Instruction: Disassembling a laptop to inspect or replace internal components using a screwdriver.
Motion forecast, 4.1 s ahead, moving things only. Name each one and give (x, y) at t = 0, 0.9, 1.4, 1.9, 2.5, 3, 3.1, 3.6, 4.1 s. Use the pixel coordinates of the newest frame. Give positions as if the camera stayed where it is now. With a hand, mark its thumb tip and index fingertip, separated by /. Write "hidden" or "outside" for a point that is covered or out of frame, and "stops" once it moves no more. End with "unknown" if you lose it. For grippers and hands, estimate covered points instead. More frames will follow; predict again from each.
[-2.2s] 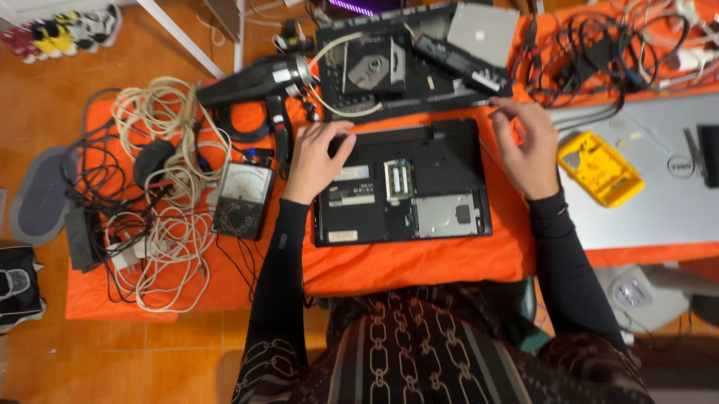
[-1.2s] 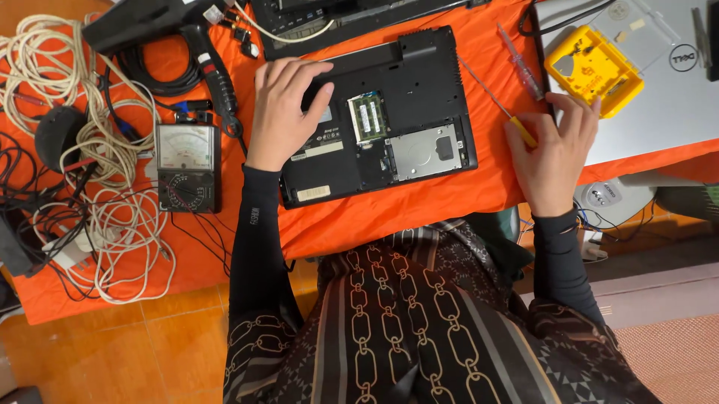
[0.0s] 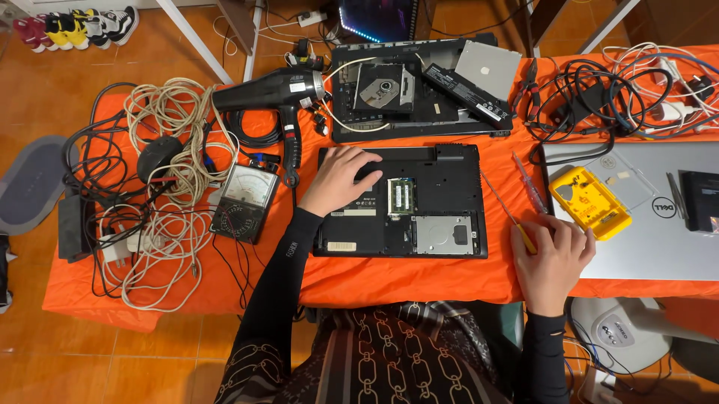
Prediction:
left hand: (380, 176)/(378, 160) (380, 178)/(377, 163) (377, 172)/(372, 153) (333, 202)/(320, 184) (335, 213)/(324, 194) (339, 208)/(320, 188) (339, 209)/(321, 188) (343, 210)/(323, 187) (332, 193)/(312, 176)
right hand: (516, 228)/(527, 229) (479, 232)/(483, 220) (483, 230)/(485, 215) (478, 221)/(486, 203) (480, 222)/(482, 206) (473, 224)/(469, 206) (472, 224)/(469, 205) (472, 224)/(468, 204) (475, 224)/(473, 207)

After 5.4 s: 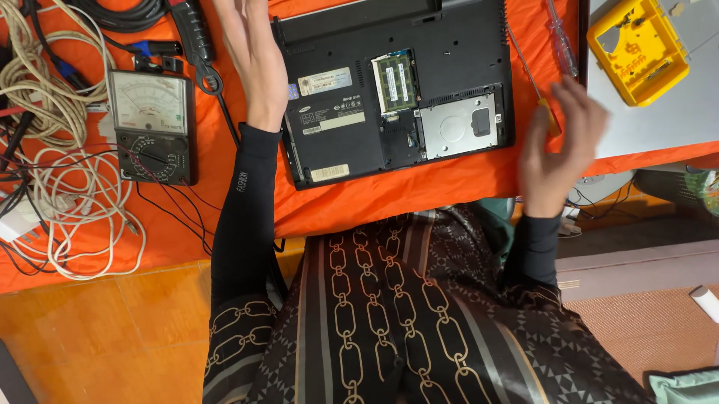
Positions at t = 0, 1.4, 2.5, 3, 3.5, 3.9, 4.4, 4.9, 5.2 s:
long screwdriver with yellow and red handle: (536, 90) (603, 47) (573, 50) (569, 49) (572, 48) (571, 48) (565, 53) (567, 60) (568, 60)
left hand: outside/(257, 0) (353, 25)/outside (360, 22)/(361, 6) (363, 23)/(362, 6) (362, 23)/(360, 7) (360, 26)/(359, 10) stops
right hand: (544, 108)/(549, 91) (659, 62)/(657, 61) (660, 54)/(643, 48) (653, 51)/(633, 49) (654, 54)/(636, 47) (657, 55)/(639, 47) (653, 60)/(634, 53) (653, 69)/(633, 63) (655, 69)/(634, 63)

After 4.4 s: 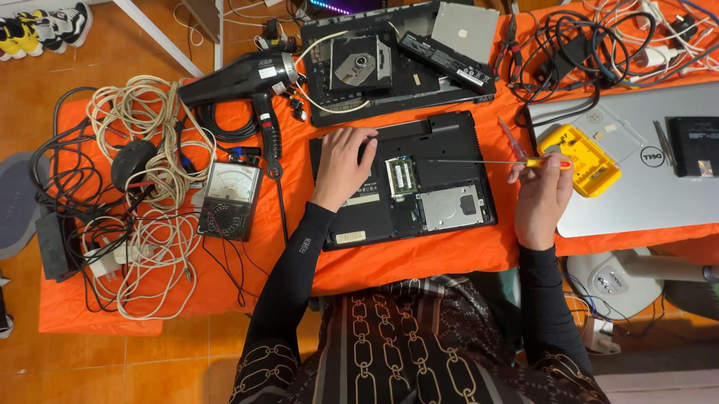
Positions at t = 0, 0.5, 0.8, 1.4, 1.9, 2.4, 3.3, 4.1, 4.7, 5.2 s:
long screwdriver with yellow and red handle: (508, 163) (509, 166) (509, 166) (510, 165) (512, 166) (511, 167) (510, 167) (475, 189) (487, 187) (495, 190)
left hand: (373, 142)/(373, 135) (373, 141)/(373, 136) (372, 141)/(373, 135) (369, 139)/(372, 132) (369, 138)/(371, 132) (368, 139)/(370, 131) (368, 139)/(369, 134) (367, 144)/(366, 144) (362, 143)/(360, 145) (348, 142)/(344, 157)
right hand: (557, 161)/(546, 158) (558, 165)/(546, 163) (558, 165)/(546, 163) (560, 164)/(548, 162) (561, 165)/(548, 162) (560, 164)/(547, 163) (560, 163)/(550, 161) (505, 179)/(506, 183) (522, 177)/(522, 178) (531, 179)/(531, 181)

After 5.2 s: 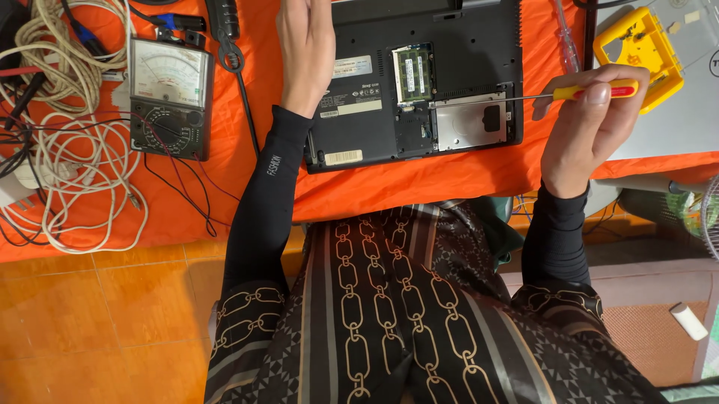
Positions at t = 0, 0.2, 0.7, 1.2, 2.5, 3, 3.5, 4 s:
long screwdriver with yellow and red handle: (537, 97) (544, 106) (545, 114) (522, 90) (483, 92) (474, 102) (450, 92) (452, 64)
left hand: outside/(312, 15) outside/(311, 14) (317, 4)/(310, 19) (313, 22)/(319, 15) outside/(317, 6) outside outside outside
right hand: (603, 88)/(593, 86) (610, 98)/(603, 96) (606, 106)/(602, 103) (579, 78)/(579, 76) (521, 78)/(528, 76) (502, 91)/(512, 88) (468, 75)/(476, 70) (477, 29)/(477, 22)

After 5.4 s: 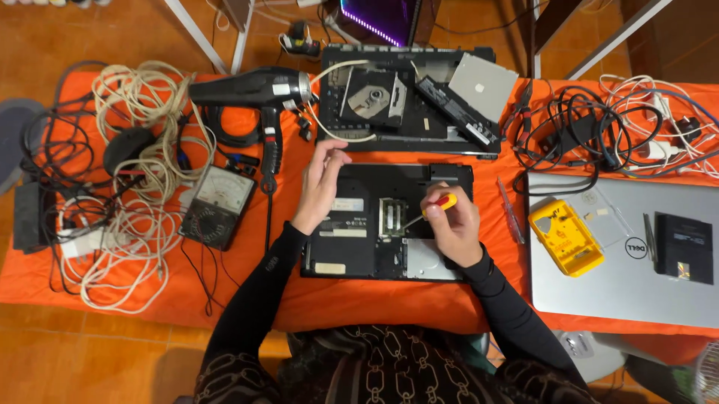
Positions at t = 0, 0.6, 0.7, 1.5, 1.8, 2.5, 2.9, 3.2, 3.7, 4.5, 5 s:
left hand: (338, 154)/(344, 145) (336, 150)/(340, 141) (335, 148)/(338, 140) (337, 153)/(340, 146) (339, 153)/(341, 147) (338, 153)/(342, 147) (340, 160)/(341, 164) stops
right hand: (429, 207)/(431, 201) (426, 212)/(431, 205) (426, 215)/(431, 208) (423, 214)/(421, 189) (424, 214)/(424, 186) (437, 197)/(433, 197) (442, 196)/(438, 199) stops

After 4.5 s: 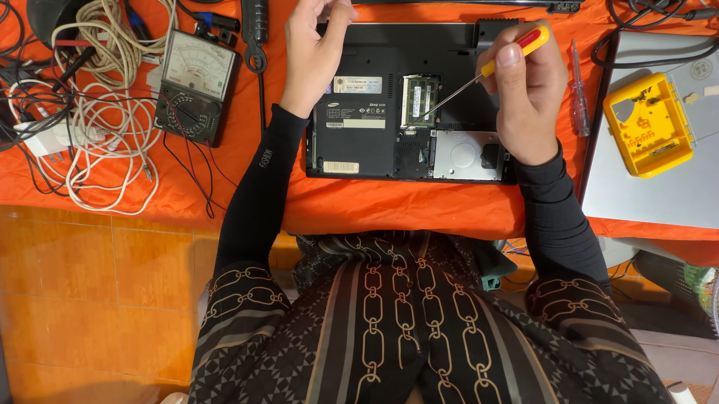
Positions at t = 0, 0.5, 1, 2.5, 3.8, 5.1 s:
long screwdriver with yellow and red handle: (479, 76) (478, 79) (474, 87) (435, 119) (452, 114) (456, 118)
left hand: (346, 6)/(348, 8) (347, 7)/(350, 12) (346, 7)/(348, 12) outside outside outside
right hand: (508, 53)/(499, 57) (508, 54)/(500, 63) (502, 64)/(497, 72) (420, 144)/(419, 109) (443, 117)/(456, 100) (443, 128)/(456, 101)

